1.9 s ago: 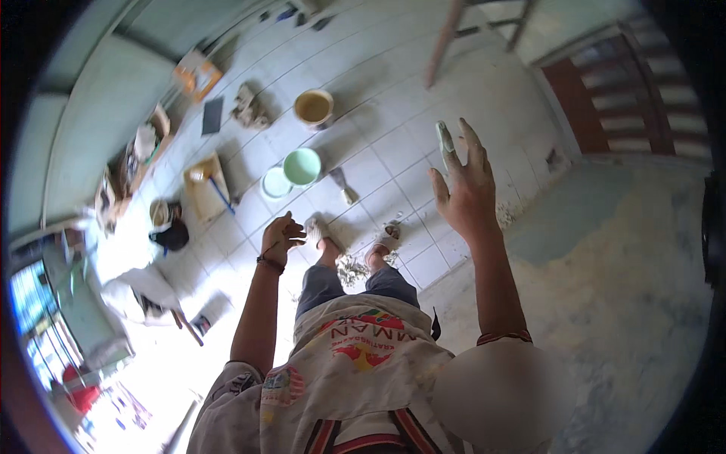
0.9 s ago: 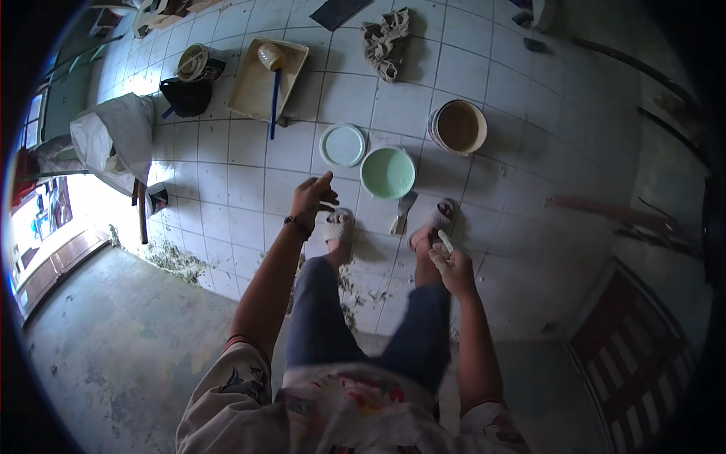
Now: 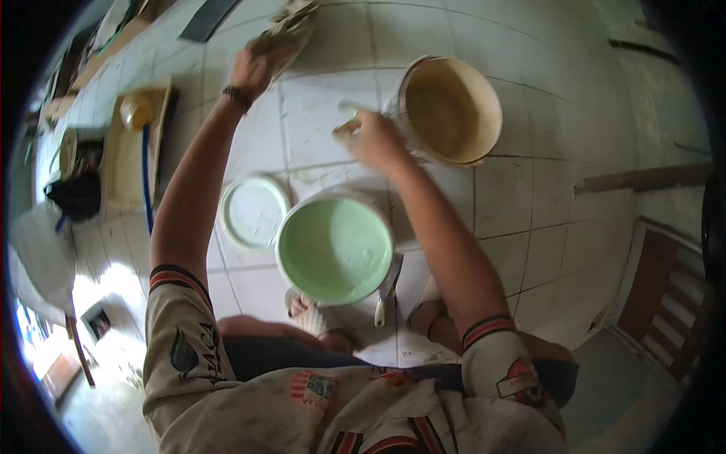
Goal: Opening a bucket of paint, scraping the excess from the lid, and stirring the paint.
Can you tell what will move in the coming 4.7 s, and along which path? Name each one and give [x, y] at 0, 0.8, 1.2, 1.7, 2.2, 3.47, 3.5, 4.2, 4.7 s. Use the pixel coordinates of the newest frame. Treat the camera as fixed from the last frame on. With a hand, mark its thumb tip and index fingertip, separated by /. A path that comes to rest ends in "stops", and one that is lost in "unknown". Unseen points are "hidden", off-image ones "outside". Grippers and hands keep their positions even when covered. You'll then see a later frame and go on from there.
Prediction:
beige cloth rag: [289, 28] [277, 148] [269, 102] [277, 54] [248, 60] [256, 101] [255, 99] [207, 156] [287, 126]
blue plastic pipe: [146, 176] [146, 176] [146, 176] [146, 176] [146, 176] [146, 176] [146, 176] [146, 176] [141, 162]
left hand: [295, 49]/[299, 41] [300, 21]/[294, 9] outside/[279, 28] [228, 5]/[264, 7] [189, 42]/[207, 37] [208, 115]/[205, 117] [214, 115]/[208, 117] [191, 87]/[201, 63] [161, 176]/[159, 188]
right hand: [346, 131]/[355, 111] [303, 77]/[310, 68] [280, 86]/[288, 99] [318, 22]/[310, 57] [211, 86]/[229, 76] outside/[235, 17] outside/[241, 18] [256, 99]/[249, 70] [279, 28]/[286, 40]

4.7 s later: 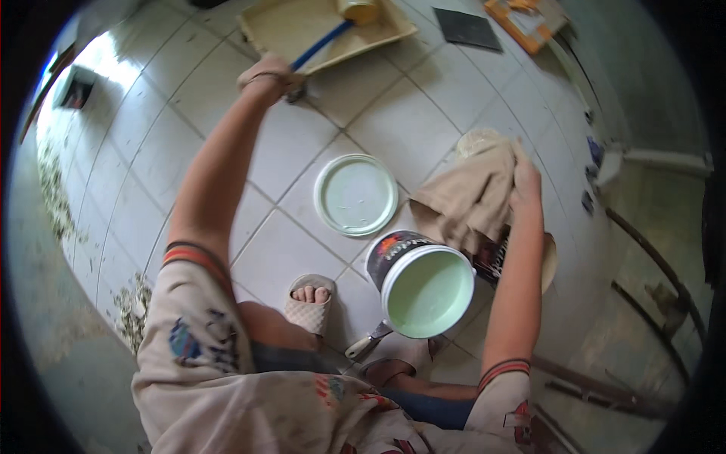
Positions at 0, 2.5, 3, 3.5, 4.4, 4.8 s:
beige cloth rag: [471, 195] [466, 128] [467, 209] stops
blue plastic pipe: [318, 45] [557, 208] hidden hidden [536, 316] [549, 308]
bucket of mint green paint: [424, 288] [424, 288] [424, 288] [424, 288] [453, 262] [459, 267]
left hand: [305, 74]/[286, 77] [439, 212]/[425, 220] [591, 293]/[566, 294] [338, 252]/[345, 254] [390, 233]/[405, 236] [457, 156]/[453, 169]
right hand: [519, 140]/[505, 142] [539, 120]/[530, 122] [582, 231]/[604, 209] [634, 269]/[621, 268] [524, 302]/[531, 292] [589, 284]/[562, 295]

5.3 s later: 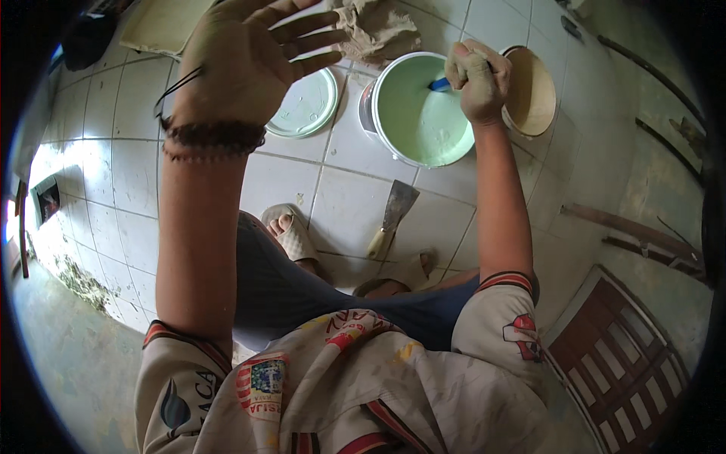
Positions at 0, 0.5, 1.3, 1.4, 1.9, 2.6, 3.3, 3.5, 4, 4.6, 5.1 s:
blue plastic pipe: [445, 83] [455, 129] [415, 84] [428, 74] [450, 78] [453, 124] [422, 96] [464, 84] [472, 115] [454, 117] [437, 101]
left hand: outside/[314, 1] outside outside outside outside outside outside outside outside outside outside
right hand: [458, 47]/[465, 78] [493, 94]/[492, 121] [445, 50]/[444, 76] [469, 50]/[463, 72] [482, 59]/[480, 75] [478, 81]/[471, 99] [460, 58]/[457, 86] [487, 58]/[484, 65] [501, 87]/[497, 104] [508, 89]/[503, 115] [484, 69]/[484, 95]

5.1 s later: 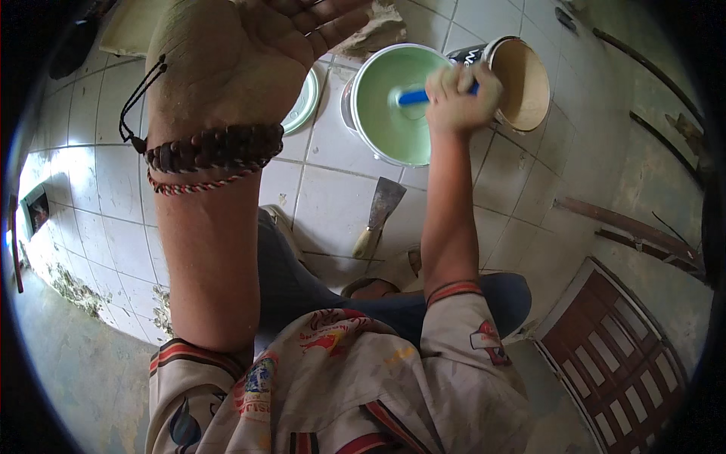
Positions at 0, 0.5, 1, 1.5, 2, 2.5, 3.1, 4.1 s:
blue plastic pipe: [422, 96] [436, 91] [447, 78] [441, 68] [454, 85] [423, 116] [461, 129] [459, 88]
right hand: [474, 62]/[473, 90] [500, 71]/[489, 95] [503, 64]/[497, 90] [466, 50]/[468, 57] [441, 51]/[441, 81] [394, 72]/[413, 109] [428, 77]/[441, 110] [466, 65]/[468, 82]

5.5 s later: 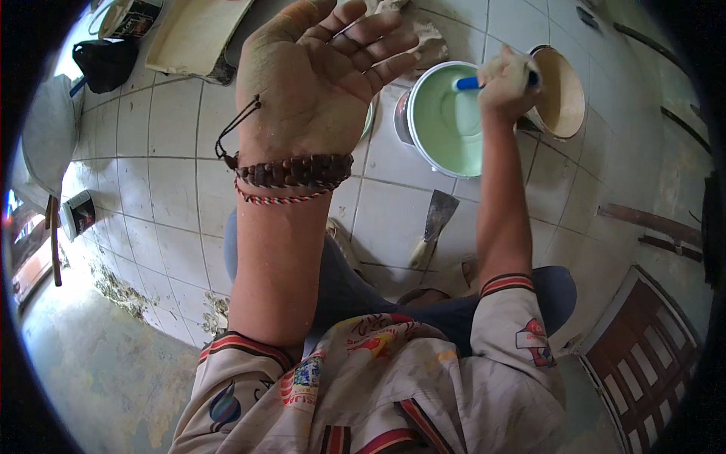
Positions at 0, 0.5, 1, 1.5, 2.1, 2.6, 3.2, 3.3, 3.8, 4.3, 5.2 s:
blue plastic pipe: [475, 83] [480, 85] [488, 81] [515, 101] [505, 103] [499, 100] [484, 89] [459, 101] [489, 103] [513, 108] [496, 110]
left hand: [318, 7]/[361, 10] outside/[359, 2] outside outside outside outside outside [263, 3]/outside outside outside [288, 22]/[341, 28]
right hand: [498, 62]/[503, 66] [498, 63]/[502, 60] [518, 54]/[515, 69] [524, 65]/[522, 83] [546, 77]/[540, 95] [537, 67]/[537, 90] [513, 57]/[511, 70] [482, 48]/[480, 62] [520, 60]/[517, 74] [557, 74]/[555, 93] [532, 76]/[526, 96]

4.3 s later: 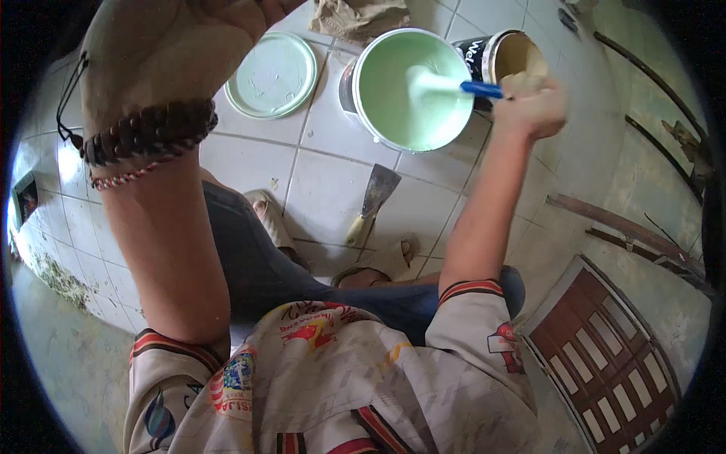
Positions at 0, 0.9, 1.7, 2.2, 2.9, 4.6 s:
blue plastic pipe: [479, 89] [459, 89] [441, 46] [467, 63] [408, 84] [461, 104]
right hand: [534, 63]/[528, 81] [504, 62]/[495, 80] [466, 22]/[470, 18] [499, 37]/[494, 50] [440, 44]/[445, 47] [485, 66]/[482, 65]

